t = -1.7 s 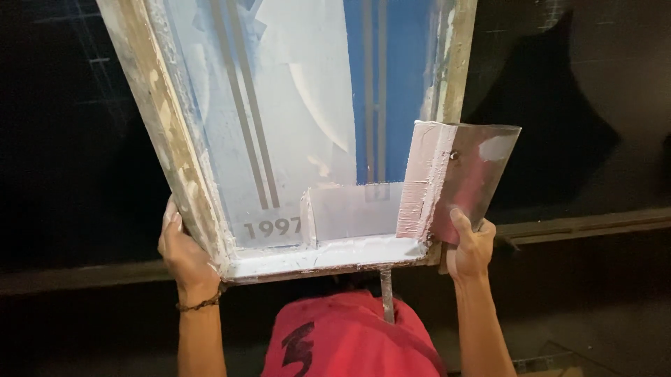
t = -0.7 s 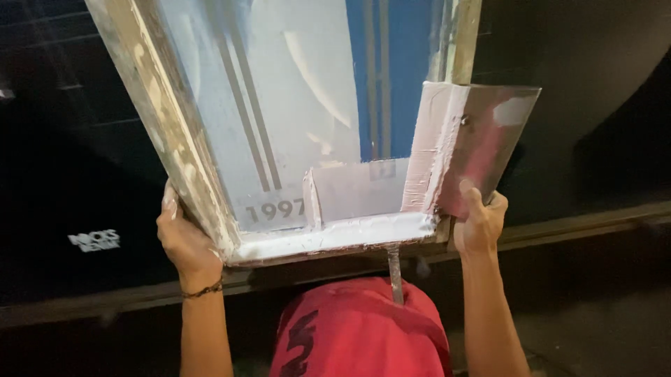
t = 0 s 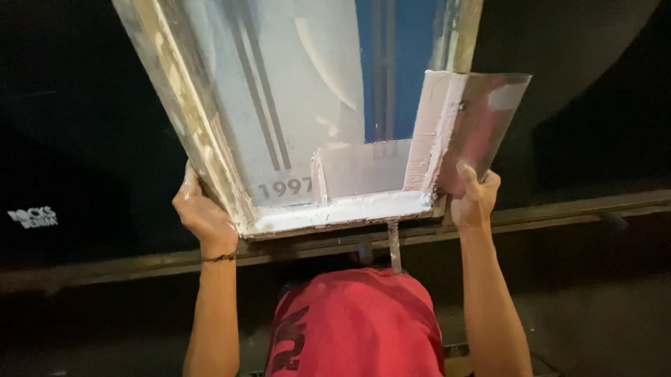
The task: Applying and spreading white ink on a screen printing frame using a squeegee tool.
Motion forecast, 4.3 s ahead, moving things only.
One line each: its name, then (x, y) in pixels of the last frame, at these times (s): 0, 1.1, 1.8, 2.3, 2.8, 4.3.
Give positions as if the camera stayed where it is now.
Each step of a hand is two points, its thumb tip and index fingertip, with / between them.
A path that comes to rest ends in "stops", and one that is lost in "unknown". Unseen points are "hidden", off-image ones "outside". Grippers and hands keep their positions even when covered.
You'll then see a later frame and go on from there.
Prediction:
metal-handled squeegee: (464, 134) (456, 139) (443, 151) (354, 173) (349, 196) (370, 194)
left hand: (192, 168)/(189, 146) (195, 164)/(196, 146) (206, 182)/(180, 162) (314, 176)/(307, 147) (311, 200)/(305, 188) (325, 204)/(331, 201)
right hand: (460, 160)/(462, 181) (458, 164)/(461, 186) (449, 183)/(453, 165) (387, 183)/(400, 175) (383, 199)/(395, 184) (417, 198)/(411, 203)

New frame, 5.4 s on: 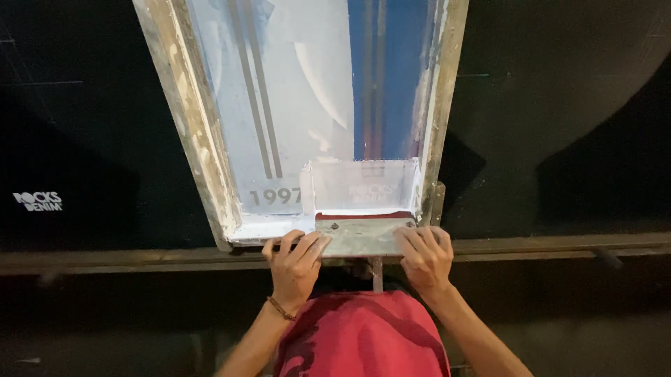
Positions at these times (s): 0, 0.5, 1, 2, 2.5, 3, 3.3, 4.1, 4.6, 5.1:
wooden screen printing frame: (311, 99) (311, 99) (311, 99) (311, 99) (309, 91) (305, 86) (300, 90) (298, 101) (299, 103) (301, 107)
metal-handled squeegee: (365, 235) (365, 200) (363, 239) (360, 246) (414, 181) (440, 168) (441, 164) (447, 158) stops
left hand: (319, 241)/(329, 238) (326, 204)/(324, 206) (318, 247)/(326, 240) (316, 267)/(320, 240) (234, 198)/(194, 184) (210, 179)/(191, 168) (210, 178)/(192, 165) (197, 174)/(188, 161) (200, 180)/(189, 160) (203, 181)/(194, 161)
right hand: (405, 238)/(400, 241) (394, 212)/(406, 209) (402, 243)/(394, 236) (411, 245)/(398, 243) (426, 201)/(435, 189) (439, 191)/(443, 201) (442, 184)/(445, 197) (450, 183)/(450, 200) (453, 180)/(452, 198) (448, 175)/(449, 197)

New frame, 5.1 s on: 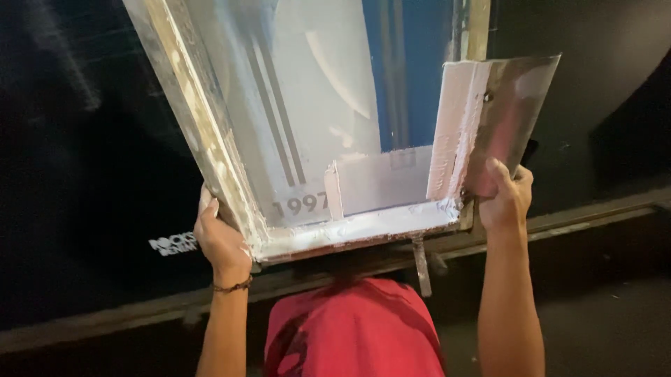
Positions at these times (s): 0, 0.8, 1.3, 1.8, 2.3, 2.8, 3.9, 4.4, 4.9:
metal-handled squeegee: (490, 130) (488, 137) (483, 141) (477, 145) (477, 147) (400, 205) (394, 189) (395, 222) (398, 193)
left hand: (223, 190)/(210, 170) (218, 195)/(211, 178) (214, 200)/(208, 177) (219, 197)/(210, 180) (214, 202)/(204, 184) (372, 214)/(360, 186) (361, 196)/(356, 184) (349, 236)/(360, 231) (352, 204)/(357, 202)
right hand: (489, 154)/(492, 178) (488, 168)/(487, 183) (485, 175)/(485, 188) (482, 171)/(485, 194) (481, 172)/(487, 197) (428, 207)/(443, 200) (423, 189)/(442, 181) (442, 220)/(431, 218) (432, 196)/(436, 191)

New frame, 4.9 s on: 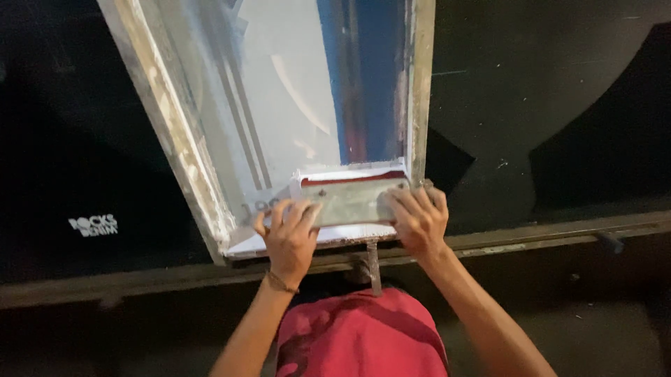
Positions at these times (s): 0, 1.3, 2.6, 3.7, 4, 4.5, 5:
wooden screen printing frame: (288, 105) (288, 105) (288, 105) (263, 81) (253, 87) (258, 105) (266, 117)
metal-handled squeegee: (354, 200) (360, 241) (391, 210) (411, 161) (412, 159) (416, 155) (421, 153)
left hand: (313, 209)/(317, 208) (306, 259)/(327, 244) (257, 230)/(233, 207) (178, 203)/(188, 190) (171, 208)/(180, 187) (166, 218)/(180, 192) (168, 214)/(177, 189)
right hand: (382, 204)/(389, 200) (399, 249)/(388, 234) (416, 228)/(422, 220) (427, 187)/(422, 189) (429, 189)/(422, 193) (430, 187)/(427, 189) (419, 172)/(425, 198)

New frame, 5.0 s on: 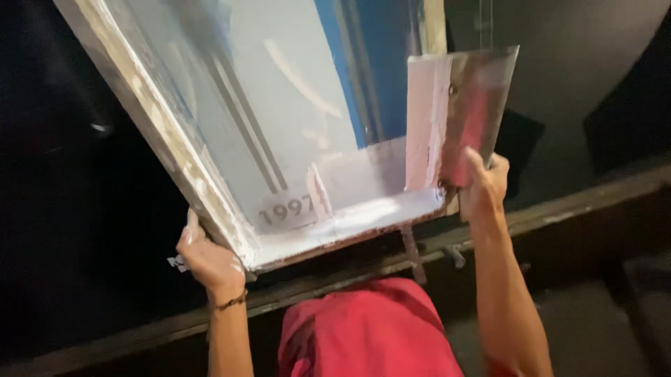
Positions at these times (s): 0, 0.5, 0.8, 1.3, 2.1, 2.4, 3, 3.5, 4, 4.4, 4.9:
wooden screen printing frame: (283, 99) (286, 98) (292, 99) (290, 102) (296, 109) (290, 110) (290, 102) stops
metal-handled squeegee: (457, 120) (463, 126) (465, 132) (464, 135) (458, 141) (431, 159) (359, 210) (364, 214) (366, 208) (363, 180) (375, 229)
left hand: (187, 225)/(191, 197) (185, 225)/(191, 198) (183, 227)/(189, 198) (190, 228)/(196, 194) (197, 220)/(196, 197) (214, 225)/(191, 211) (324, 225)/(316, 209) (330, 224)/(323, 217) (329, 218)/(320, 208) (322, 207)/(322, 189) (333, 254)/(338, 241)
right hand: (458, 143)/(468, 171) (464, 145)/(470, 174) (467, 156)/(468, 179) (466, 162)/(468, 183) (462, 166)/(468, 191) (439, 189)/(448, 185) (388, 207)/(407, 200) (397, 209)/(414, 200) (396, 207)/(418, 193) (404, 176)/(404, 169) (410, 224)/(408, 222)

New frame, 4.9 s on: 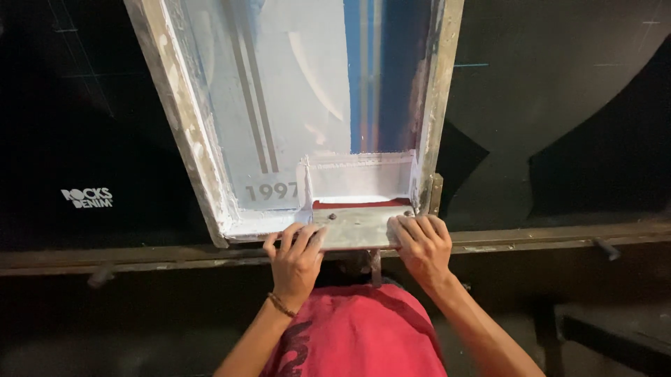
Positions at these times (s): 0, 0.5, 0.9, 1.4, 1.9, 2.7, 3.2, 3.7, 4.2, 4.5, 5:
wooden screen printing frame: (307, 94) (307, 94) (307, 94) (307, 94) (307, 94) (307, 94) (307, 94) (306, 79) (292, 77) (293, 81) (296, 103)
metal-handled squeegee: (362, 225) (364, 195) (362, 227) (363, 185) (360, 225) (358, 243) (404, 181) (441, 159) (437, 154) (440, 153) (443, 154)
left hand: (318, 241)/(326, 229) (315, 209)/(324, 200) (317, 245)/(325, 230) (314, 196)/(322, 191) (310, 240)/(323, 230) (312, 261)/(318, 244) (254, 206)/(227, 184) (207, 167)/(185, 159) (204, 171)/(189, 164) (201, 173)/(191, 170) (198, 178)/(191, 170)
right hand: (395, 227)/(393, 225) (400, 195)/(398, 197) (393, 229)/(392, 221) (388, 203)/(394, 183) (388, 226)/(387, 224) (391, 247)/(387, 238) (423, 203)/(433, 205) (435, 179)/(438, 187) (438, 174)/(437, 188) (437, 169)/(438, 187) (437, 173)/(439, 198)

